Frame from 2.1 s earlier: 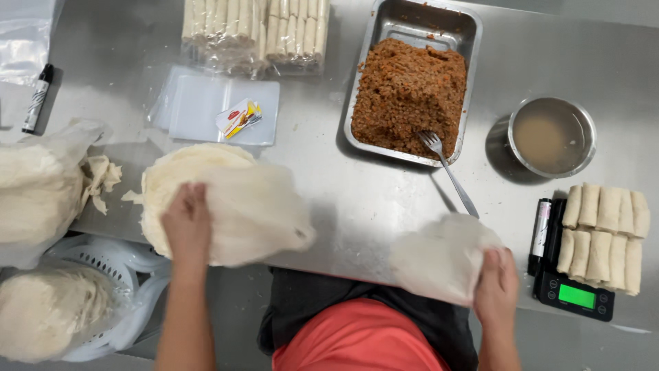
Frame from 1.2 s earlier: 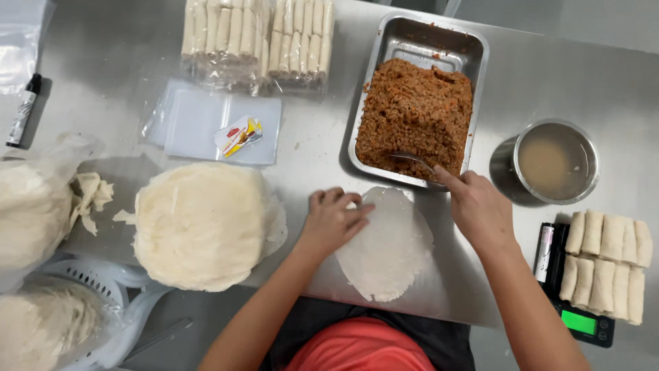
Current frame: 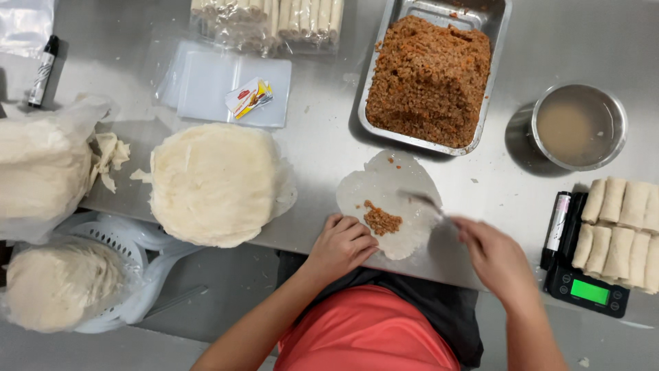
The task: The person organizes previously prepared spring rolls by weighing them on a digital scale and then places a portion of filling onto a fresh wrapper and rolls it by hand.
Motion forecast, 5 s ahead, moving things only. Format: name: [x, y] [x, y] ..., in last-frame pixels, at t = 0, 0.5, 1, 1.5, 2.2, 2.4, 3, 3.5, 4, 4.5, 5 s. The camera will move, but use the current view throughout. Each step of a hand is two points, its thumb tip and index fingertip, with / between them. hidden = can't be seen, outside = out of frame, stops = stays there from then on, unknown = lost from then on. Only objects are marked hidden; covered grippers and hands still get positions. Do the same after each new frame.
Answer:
metal fork: [441, 212] [429, 190] [402, 208] [407, 216] [482, 152] stops
thin spring roll wrapper: [390, 204] [390, 204] [390, 204] [390, 204] [391, 187] [389, 193] [403, 195] [399, 186] [395, 188] [401, 232] [398, 231]
left hand: [377, 248]/[373, 245] [375, 248]/[371, 246] [377, 249]/[373, 246] [379, 252]/[375, 249] [385, 214]/[384, 206] [375, 224]/[375, 218] [381, 216]/[386, 216] [390, 209]/[408, 192] [386, 215]/[399, 208] [392, 263]/[401, 257] [392, 257]/[393, 247]
right hand: [465, 233]/[451, 219] [445, 210]/[437, 198] [423, 224]/[410, 212] [431, 226]/[417, 217] [393, 218]/[386, 205] [391, 227]/[388, 219] [381, 216]/[386, 177] [401, 222]/[400, 211] [583, 177]/[584, 139] [414, 266]/[418, 212] [394, 271]/[408, 239]

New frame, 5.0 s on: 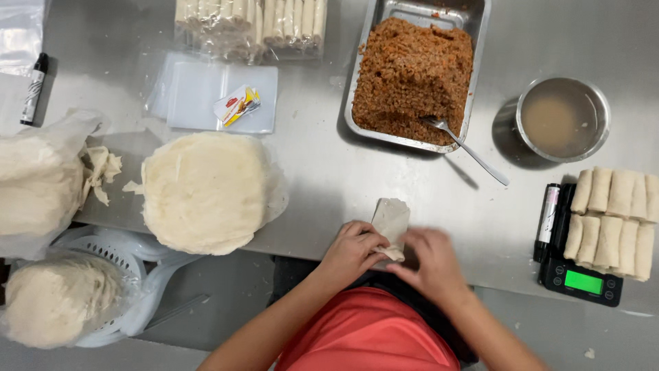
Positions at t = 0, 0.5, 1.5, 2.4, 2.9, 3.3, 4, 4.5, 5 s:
metal fork: [465, 147] [465, 147] [465, 147] [465, 147] [465, 147] [465, 147] [439, 135] [436, 164] [414, 218]
thin spring roll wrapper: [390, 229] [391, 222] [392, 201] [631, 220] [594, 236] [609, 230] [635, 219] stops
thin spring roll wrapper: [216, 192] [216, 192] [216, 192] [216, 192] [221, 188] [287, 168] [405, 206] [377, 184] [377, 182]
portion of meat filling: hidden hidden hidden hidden hidden hidden hidden [407, 155] [378, 202]
left hand: [385, 255]/[386, 245] [383, 240]/[378, 233] [391, 208]/[393, 196] [369, 235]/[374, 229] [264, 228]/[247, 199] [315, 201]/[316, 181] [383, 181]/[388, 173] [354, 207]/[356, 198] [368, 226]/[366, 225]
right hand: [388, 269]/[400, 237] [391, 243]/[390, 233] [400, 213]/[396, 194] [644, 228]/[635, 209] [581, 225]/[577, 214] [468, 246]/[459, 238] [452, 145]/[435, 135] [468, 186]/[452, 178] [442, 233]/[426, 223]

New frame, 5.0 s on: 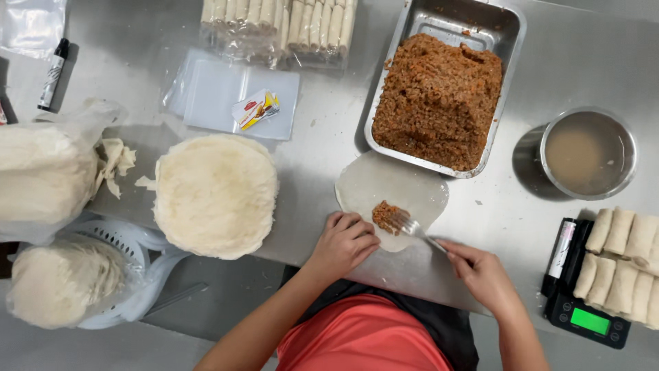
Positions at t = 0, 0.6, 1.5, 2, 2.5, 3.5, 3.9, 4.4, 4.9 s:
metal fork: [424, 237] [407, 216] [483, 183] stops
thin spring roll wrapper: [391, 199] [392, 207] [389, 197] [399, 199] [406, 194] [395, 245] [394, 246] [395, 234] [398, 226]
left hand: [378, 244]/[376, 242] [376, 259]/[371, 256] [373, 227]/[375, 217] [362, 215]/[365, 212] [394, 221]/[408, 215] [391, 274]/[395, 267] [390, 279]/[387, 265] [387, 253]/[381, 245] [395, 244]/[388, 236]
right hand: [452, 257]/[436, 244] [433, 232]/[413, 219] [392, 228]/[391, 222] [371, 213]/[374, 186] [414, 228]/[414, 222] [426, 283]/[429, 221] [406, 242]/[408, 200] [398, 261]/[398, 248] [397, 245]/[396, 233]

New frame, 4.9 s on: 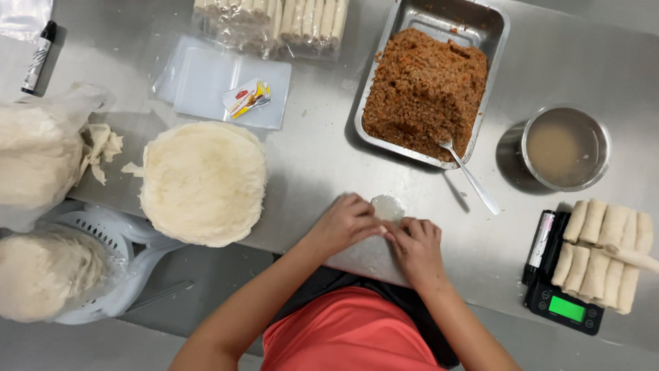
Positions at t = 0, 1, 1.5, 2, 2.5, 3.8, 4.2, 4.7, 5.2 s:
thin spring roll wrapper: [386, 215] [389, 201] [423, 251] [619, 263] [629, 268] stops
thin spring roll wrapper: hidden hidden hidden [208, 184] [209, 185] [374, 207] [375, 207] stops
few round wrappers stuck together: hidden hidden hidden hidden [209, 188] [373, 210] [374, 211] stops
left hand: [383, 234]/[377, 226] [383, 209]/[389, 195] [424, 262]/[422, 242] [297, 216]/[304, 203] [231, 214]/[239, 195] [393, 253]/[393, 249] [397, 249]/[401, 247] [405, 249]/[408, 247] [405, 250]/[407, 248]
right hand: [385, 236]/[385, 224] [395, 212]/[394, 193] [418, 260]/[415, 240] [621, 273]/[630, 258] [546, 277]/[549, 267] [397, 254]/[405, 232] [404, 252]/[414, 227] [413, 249]/[424, 234] [412, 248]/[420, 232]

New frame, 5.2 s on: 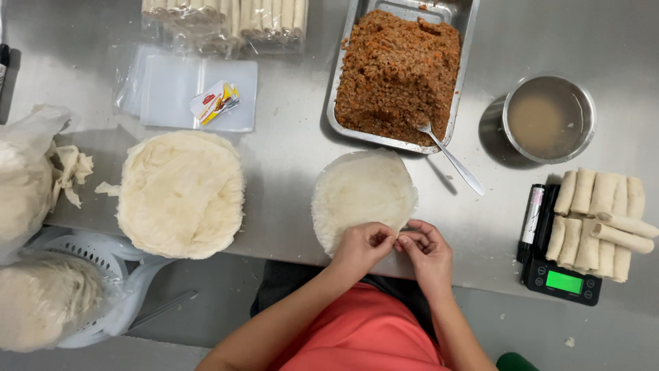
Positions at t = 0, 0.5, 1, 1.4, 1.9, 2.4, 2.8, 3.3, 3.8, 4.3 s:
thin spring roll wrapper: [364, 203] [363, 203] [361, 207] [360, 209] [358, 198] [351, 199] [351, 199] [358, 215] [276, 257] [379, 223]
few round wrappers stuck together: [364, 206] [363, 206] [361, 210] [360, 212] [363, 213] [363, 219] [363, 220] [371, 228] [346, 195] [189, 193]
left hand: [395, 241]/[396, 239] [392, 239]/[394, 237] [385, 238]/[394, 235] [388, 237]/[386, 231] [378, 211]/[376, 206] [372, 201]/[368, 198] [363, 189]/[361, 187] [317, 203]/[320, 193] [286, 274]/[293, 264] [356, 172]/[347, 144]
right hand: [403, 238]/[410, 221] [401, 237]/[413, 224] [394, 237]/[407, 218] [395, 232]/[396, 230] [404, 225]/[401, 220] [406, 210]/[397, 190] [407, 202]/[395, 187] [419, 198]/[412, 199] [328, 207]/[333, 178] [462, 163]/[457, 148]

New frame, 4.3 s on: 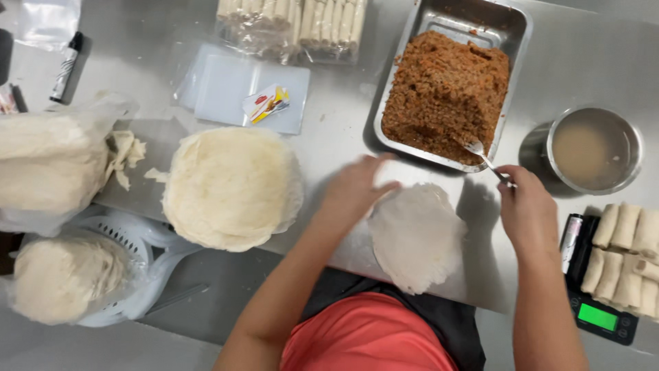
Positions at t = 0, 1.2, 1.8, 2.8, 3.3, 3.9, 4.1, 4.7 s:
metal fork: [492, 169] [435, 215] [433, 209] [487, 171] stops
thin spring roll wrapper: [416, 237] [396, 203] [396, 202] [388, 206] [394, 204] [398, 196] [397, 198] [403, 241]
portion of meat filling: hidden [402, 202] [393, 218] hidden hidden hidden hidden hidden
left hand: [398, 185]/[391, 157] [380, 246]/[378, 230] [391, 244]/[386, 239] [382, 234]/[382, 228] [359, 218]/[366, 214] [391, 222]/[404, 199] [395, 230]/[403, 219] [398, 269]/[405, 264]
right hand: [503, 188]/[498, 172] [455, 232]/[439, 213] [448, 230]/[439, 214] [395, 238]/[392, 231] [375, 222]/[371, 208] [399, 228]/[399, 216] [419, 231]/[439, 188] [413, 291]/[410, 235]

